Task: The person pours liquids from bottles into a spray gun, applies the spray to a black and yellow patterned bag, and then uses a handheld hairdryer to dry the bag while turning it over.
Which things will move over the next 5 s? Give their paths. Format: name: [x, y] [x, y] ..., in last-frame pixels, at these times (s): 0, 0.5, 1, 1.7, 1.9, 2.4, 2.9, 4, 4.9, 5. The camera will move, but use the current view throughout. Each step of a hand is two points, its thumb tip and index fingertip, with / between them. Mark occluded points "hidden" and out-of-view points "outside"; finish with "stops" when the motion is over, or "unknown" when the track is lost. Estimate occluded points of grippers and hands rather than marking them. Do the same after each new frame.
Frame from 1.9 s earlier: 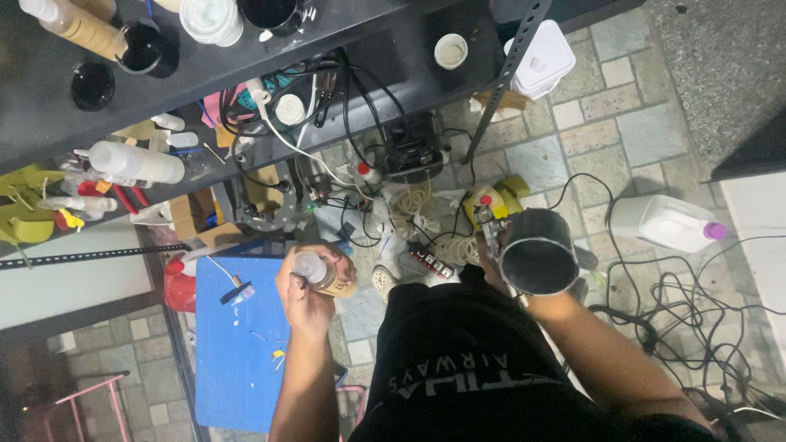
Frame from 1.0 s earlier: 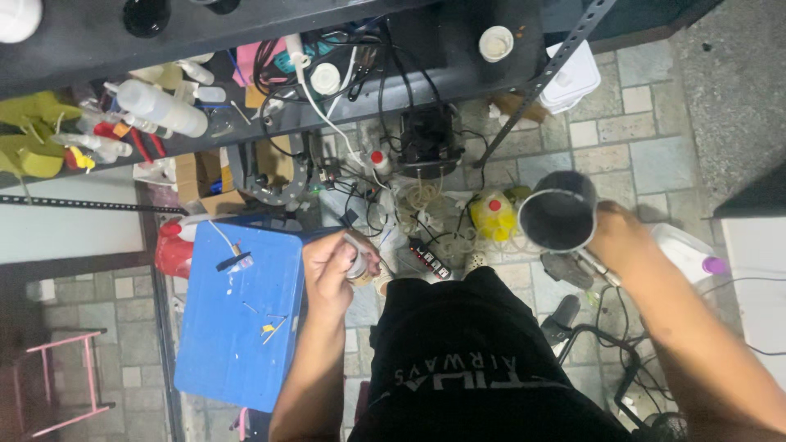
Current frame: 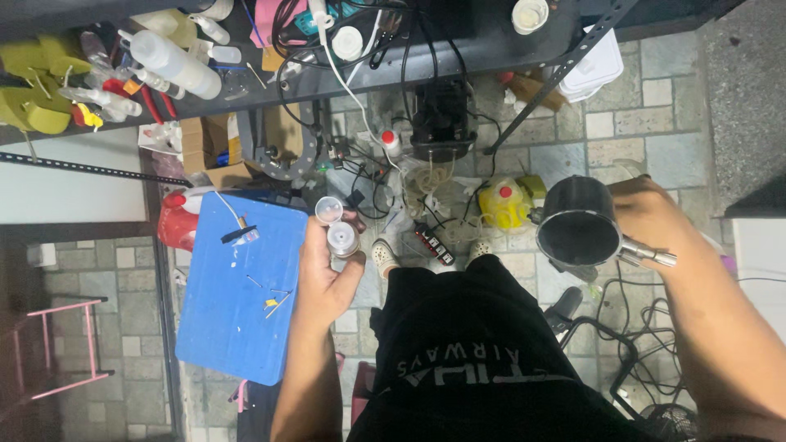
metal spray gun with cup: [589, 228] [585, 223] [571, 217] [457, 237] [463, 246] [486, 266] [493, 279] [499, 280] [518, 297] [517, 297]
clear flip-cap bottle with tan label: [343, 242] [342, 244] [353, 230] [359, 180] [375, 186] [369, 188] [370, 197] [368, 195] [368, 200] [370, 201]
left hand: [355, 256]/[349, 218] [357, 255]/[346, 219] [367, 243]/[343, 197] [384, 208]/[405, 185] [395, 209]/[419, 190] [410, 228]/[438, 202] [407, 241]/[441, 213] [424, 259]/[448, 216] [404, 262]/[438, 221] [407, 260]/[436, 222]
right hand: [594, 241]/[609, 232] [590, 238]/[597, 229] [565, 239]/[563, 225] [454, 268]/[441, 247] [458, 272]/[441, 252] [458, 279]/[447, 245] [457, 288]/[448, 263] [458, 292]/[453, 266] [448, 282]/[442, 261] [448, 281]/[442, 260]

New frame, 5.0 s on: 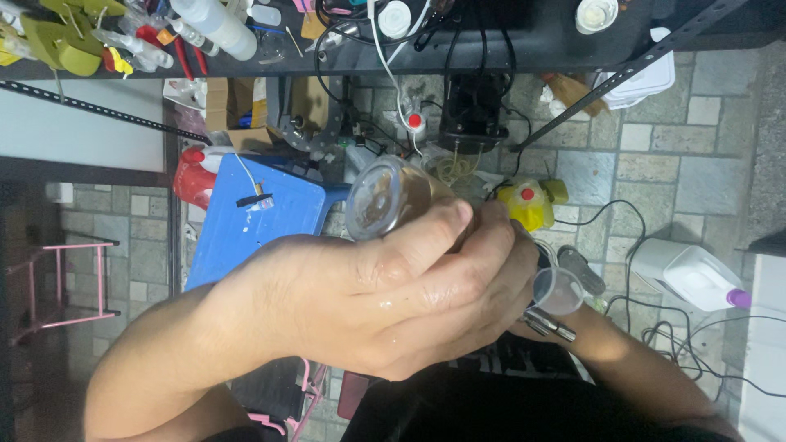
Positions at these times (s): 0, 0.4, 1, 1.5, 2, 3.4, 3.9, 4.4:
metal spray gun with cup: [540, 314] [541, 312] [538, 308] [546, 307] [546, 303] [497, 244] [503, 241] [516, 236]
clear flip-cap bottle with tan label: [422, 211] [425, 199] [436, 196] [415, 206] [419, 207] hidden outside outside
left hand: [453, 279]/[492, 245] [466, 272]/[499, 232] [465, 265]/[493, 212] [465, 258]/[506, 220] [457, 232]/[489, 204] unknown
right hand: [470, 287]/[467, 264] [472, 281]/[473, 264] [456, 240]/[463, 227] [459, 122]/[470, 136] [462, 171]/[452, 181] [466, 273]/[475, 269] [473, 271]/[479, 268] [487, 267]/[486, 260]

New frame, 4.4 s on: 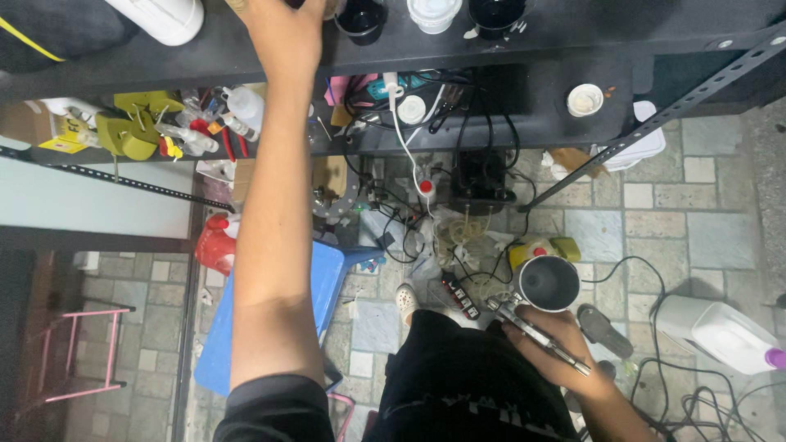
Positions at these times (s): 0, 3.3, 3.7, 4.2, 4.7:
metal spray gun with cup: [537, 302] [522, 273] [518, 272] [512, 280] [496, 284]
clear flip-cap bottle with tan label: hidden [331, 22] [361, 63] [378, 130] [453, 228]
right hand: [511, 334]/[509, 326] [502, 308]/[504, 302] [498, 308]/[497, 303] [491, 317]/[491, 310] [475, 323]/[475, 312]

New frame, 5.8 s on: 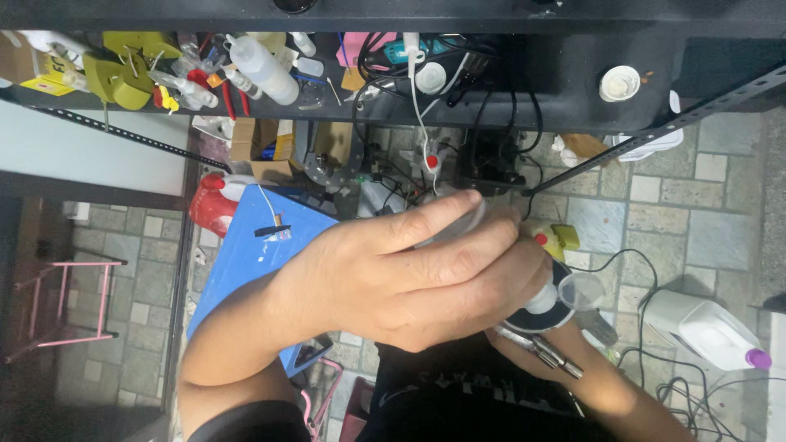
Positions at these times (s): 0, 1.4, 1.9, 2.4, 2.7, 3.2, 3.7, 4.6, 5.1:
metal spray gun with cup: [533, 322] [516, 272] [522, 268] [512, 261] [510, 264] [521, 304] [543, 331] [498, 278] [501, 282]
clear flip-cap bottle with tan label: hidden hidden hidden outside [453, 172] [470, 207] [468, 224] [334, 68] hidden
clear flip-cap bottle with tan label: [481, 246] outside outside hidden hidden hidden hidden hidden hidden
left hand: [483, 266]/[525, 252] outside outside outside [449, 183]/[472, 160] [475, 230]/[506, 231] [454, 264]/[495, 261] [357, 95]/[316, 45] unknown
right hand: [488, 323]/[492, 285] [477, 304]/[486, 295] [482, 297]/[490, 293] [482, 293]/[485, 289] [482, 299]/[477, 285] [485, 316]/[481, 285] [498, 329]/[499, 294] [455, 303]/[464, 301] [451, 300]/[458, 303]

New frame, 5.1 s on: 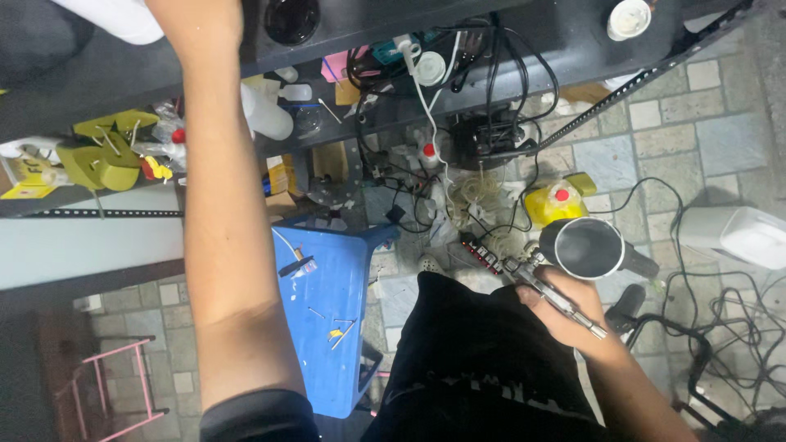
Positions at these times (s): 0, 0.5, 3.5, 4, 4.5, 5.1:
metal spray gun with cup: [570, 260] [622, 245] [458, 194] [517, 261] [524, 352] [511, 247]
black checkered bag with yellow tape: [37, 43] hidden outside outside outside outside
right hand: [522, 292]/[529, 294] [563, 273]/[574, 278] [445, 284]/[435, 257] [526, 371]/[481, 336] [505, 419]/[462, 388] [496, 330]/[479, 318]

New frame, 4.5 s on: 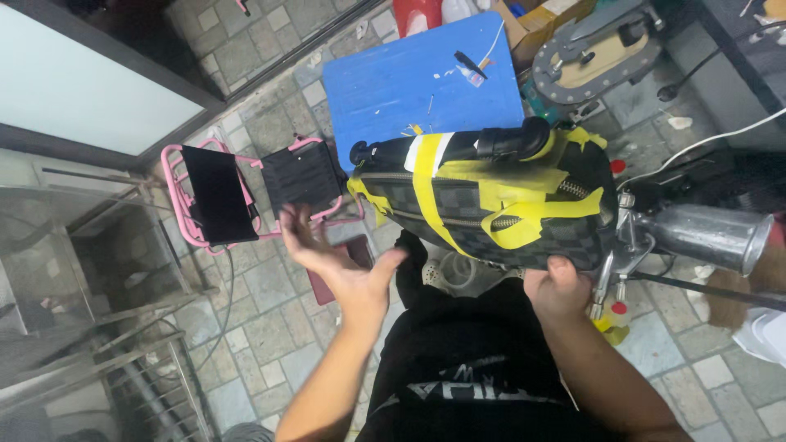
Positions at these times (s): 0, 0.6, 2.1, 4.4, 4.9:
metal spray gun with cup: [669, 241] [651, 238] [601, 209] [650, 311] [641, 291]
black checkered bag with yellow tape: [485, 196] [473, 200] [310, 150] outside hidden
left hand: [409, 255]/[297, 212] [418, 222]/[445, 214] [273, 188]/[291, 148] outside outside
right hand: [552, 258]/[564, 209] [535, 259]/[537, 240] [539, 263]/[540, 255] [600, 257]/[611, 262] [585, 247]/[598, 248]

